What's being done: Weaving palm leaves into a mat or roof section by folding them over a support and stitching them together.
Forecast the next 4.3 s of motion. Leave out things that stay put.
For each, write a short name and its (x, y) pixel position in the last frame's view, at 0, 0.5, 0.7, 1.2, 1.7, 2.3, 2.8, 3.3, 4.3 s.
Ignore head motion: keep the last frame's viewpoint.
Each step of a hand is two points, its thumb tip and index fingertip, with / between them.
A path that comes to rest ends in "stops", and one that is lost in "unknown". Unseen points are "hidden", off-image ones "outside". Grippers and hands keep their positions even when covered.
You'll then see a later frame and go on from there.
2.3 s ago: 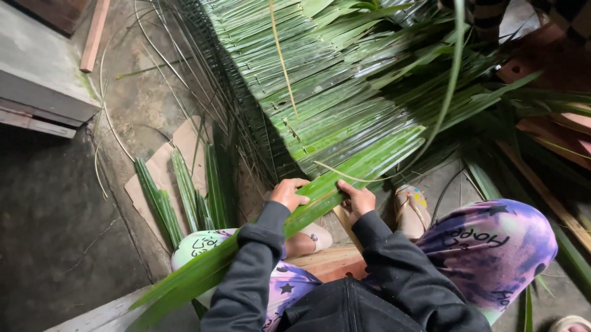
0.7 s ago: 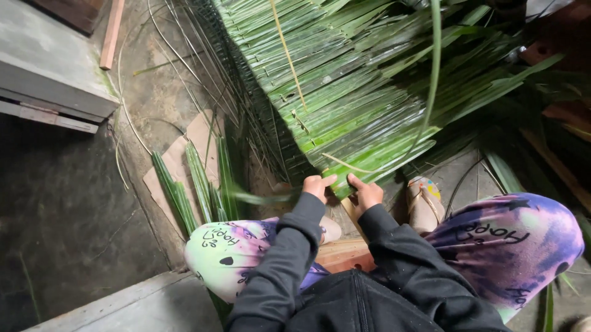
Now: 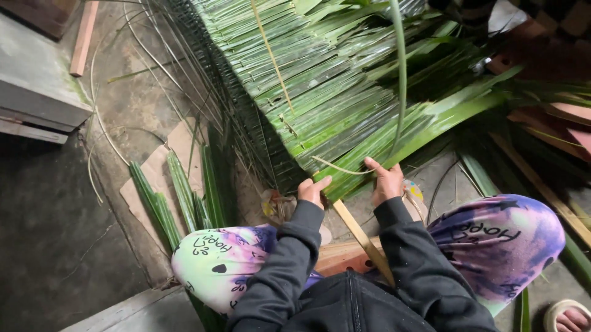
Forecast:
folded green palm leaves: (392, 146) (385, 148) (387, 147) (390, 176) (383, 160) (382, 153) (385, 155) (381, 153) (383, 150)
long thin stitching strip: (351, 172) (351, 172) (351, 172) (351, 172) (351, 172) (351, 172) (351, 172) (351, 172) (277, 101)
left hand: (331, 175)/(321, 176) (331, 175)/(321, 176) (329, 175)/(321, 176) (324, 188)/(330, 194) (315, 180)/(319, 183) (314, 174)/(311, 182) (328, 170)/(317, 173) (322, 169)/(313, 174) (297, 123)/(292, 121)
right hand: (365, 158)/(380, 154) (369, 148)/(383, 155) (365, 145)/(377, 157) (379, 161)/(392, 178) (374, 150)/(383, 164) (365, 145)/(375, 153) (367, 146)/(378, 151) (340, 158)/(349, 166) (339, 158)/(350, 165)

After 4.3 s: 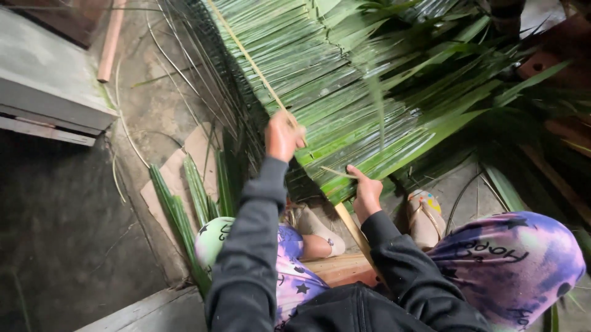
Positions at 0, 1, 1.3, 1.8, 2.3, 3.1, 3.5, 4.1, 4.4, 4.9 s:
folded green palm leaves: (392, 159) (394, 163) (390, 162) (391, 165) (390, 163) (384, 169) stops
long thin stitching strip: (282, 109) (355, 214) (354, 221) (353, 224) (356, 208) (355, 211) (359, 204) (356, 205) (359, 200) (357, 209)
left hand: (304, 130)/(300, 127) (333, 174)/(325, 176) (335, 177)/(325, 177) (337, 175)/(330, 174) (312, 185)/(311, 171) (320, 221)/(323, 216) (327, 210)/(329, 209) (336, 205)/(335, 199) (332, 199)/(334, 199) (320, 198)/(319, 194)

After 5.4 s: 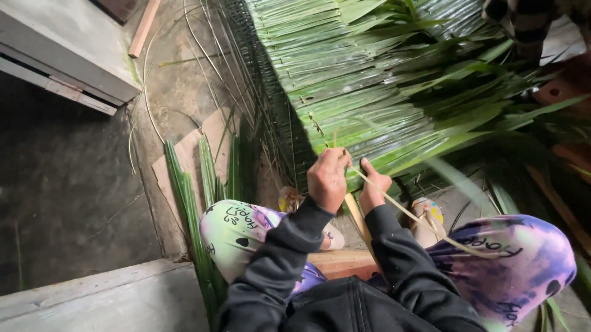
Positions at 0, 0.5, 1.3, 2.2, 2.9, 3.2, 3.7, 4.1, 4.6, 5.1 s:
folded green palm leaves: (406, 157) (406, 159) (401, 158) (405, 158) (404, 156) (408, 154) (411, 154) (410, 152) (416, 138) (416, 138)
long thin stitching strip: (383, 194) (287, 128) (330, 149) (350, 181) (358, 185) (372, 201) (373, 203) (398, 195) (425, 162) (425, 162)
left hand: (349, 156)/(349, 163) (65, 31)/outside (335, 127)/(331, 122) (369, 192)/(370, 155) (388, 202)/(384, 190) (428, 243)/(417, 248) (427, 249)/(409, 255) (398, 260)/(397, 213) (212, 215)/(205, 209) (239, 224)/(238, 219)
right hand: (361, 159)/(370, 168) (370, 162)/(368, 170) (364, 157)/(371, 166) (365, 163)/(372, 172) (368, 160)/(365, 167) (371, 158)/(371, 162) (371, 156)/(370, 160) (376, 154)/(373, 156) (401, 189)/(393, 189) (432, 196)/(430, 205)

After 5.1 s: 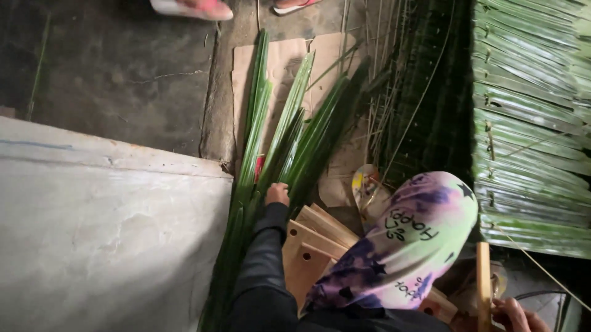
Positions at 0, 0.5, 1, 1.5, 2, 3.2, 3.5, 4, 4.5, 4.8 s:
green palm leaf with yellow spots: hidden (310, 148) (299, 140) (304, 138) (311, 166) (310, 157) (407, 217) (459, 240) (463, 231) (459, 233)
left hand: (286, 190)/(287, 185) (304, 196)/(285, 174) (281, 183)/(281, 176) (275, 182)/(275, 168) (281, 194)/(276, 174) (305, 167)/(313, 159) (361, 249)/(368, 229) (301, 168)/(302, 164) (308, 163)/(305, 158) (298, 171)/(296, 166)
right hand: (516, 303)/(504, 308) (516, 300)/(504, 308) (520, 300)/(506, 310) (516, 300)/(500, 309) (517, 304)/(504, 305) (497, 297)/(499, 285) (454, 243)/(457, 201) (456, 240)/(443, 222) (454, 235)/(441, 219) (447, 238)/(435, 221)

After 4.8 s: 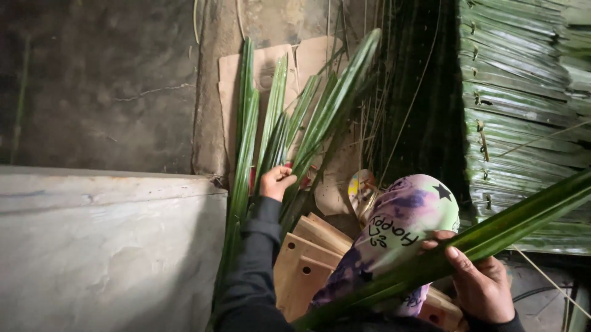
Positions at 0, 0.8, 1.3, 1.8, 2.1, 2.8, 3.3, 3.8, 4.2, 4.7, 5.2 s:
green palm leaf with yellow spots: (466, 247) (459, 271) (442, 286) (425, 269) (423, 266) (402, 261) (419, 274) (415, 274) (409, 273) (401, 281) (396, 280)
dark green palm leaf: (307, 152) (320, 180) (397, 251) (400, 262) (399, 256) (385, 288) (405, 295) (409, 291) (402, 289) (397, 296) (395, 297)
left hand: (294, 179)/(292, 173) (295, 213)/(295, 194) (330, 277)/(336, 260) (363, 297)/(352, 284) (358, 302)/(356, 284) (347, 299)/(357, 274) (358, 308)/(374, 289) (361, 309)/(377, 292) (357, 306)/(364, 284) (342, 319)/(345, 296) (348, 327)/(327, 319)
right hand: (455, 254)/(441, 235) (462, 275)/(446, 254) (466, 285)/(467, 239) (451, 253)/(446, 241) (458, 256)/(454, 250) (468, 249)/(446, 235) (480, 260)/(450, 243) (469, 264)/(446, 241) (453, 262)/(440, 240) (461, 264)/(448, 241) (465, 264)/(448, 232)

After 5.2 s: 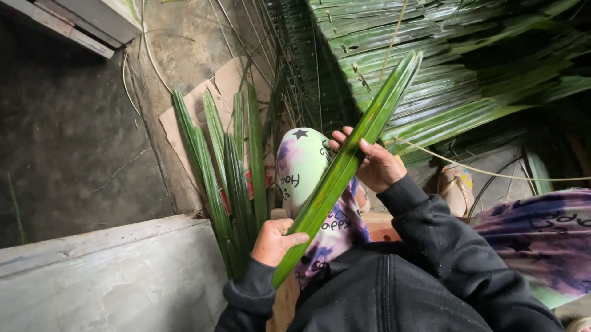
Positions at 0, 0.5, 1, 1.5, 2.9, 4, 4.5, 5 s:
green palm leaf with yellow spots: (332, 184) (353, 180) (362, 172) (355, 171) (338, 180) stops
dark green palm leaf: (332, 196) (341, 183) (352, 173) (345, 175) (332, 177) hidden hidden hidden
broad green palm leaf: (257, 166) (257, 166) (259, 160) (242, 158) (297, 156) (326, 159) (332, 152) (338, 158)
left hand: (316, 240)/(297, 243) (259, 188)/(252, 184) (267, 186)/(257, 181) (240, 180)/(237, 168) (247, 255)/(231, 235) (279, 211)/(274, 194) (284, 211)/(280, 189) (286, 211)/(284, 188)
right hand: (362, 139)/(346, 126) (363, 144)/(352, 133) (367, 148)/(357, 137) (363, 142)/(353, 131) (372, 128)/(362, 119) (374, 132)/(362, 133) (377, 132)/(364, 137) (379, 130)/(358, 121)

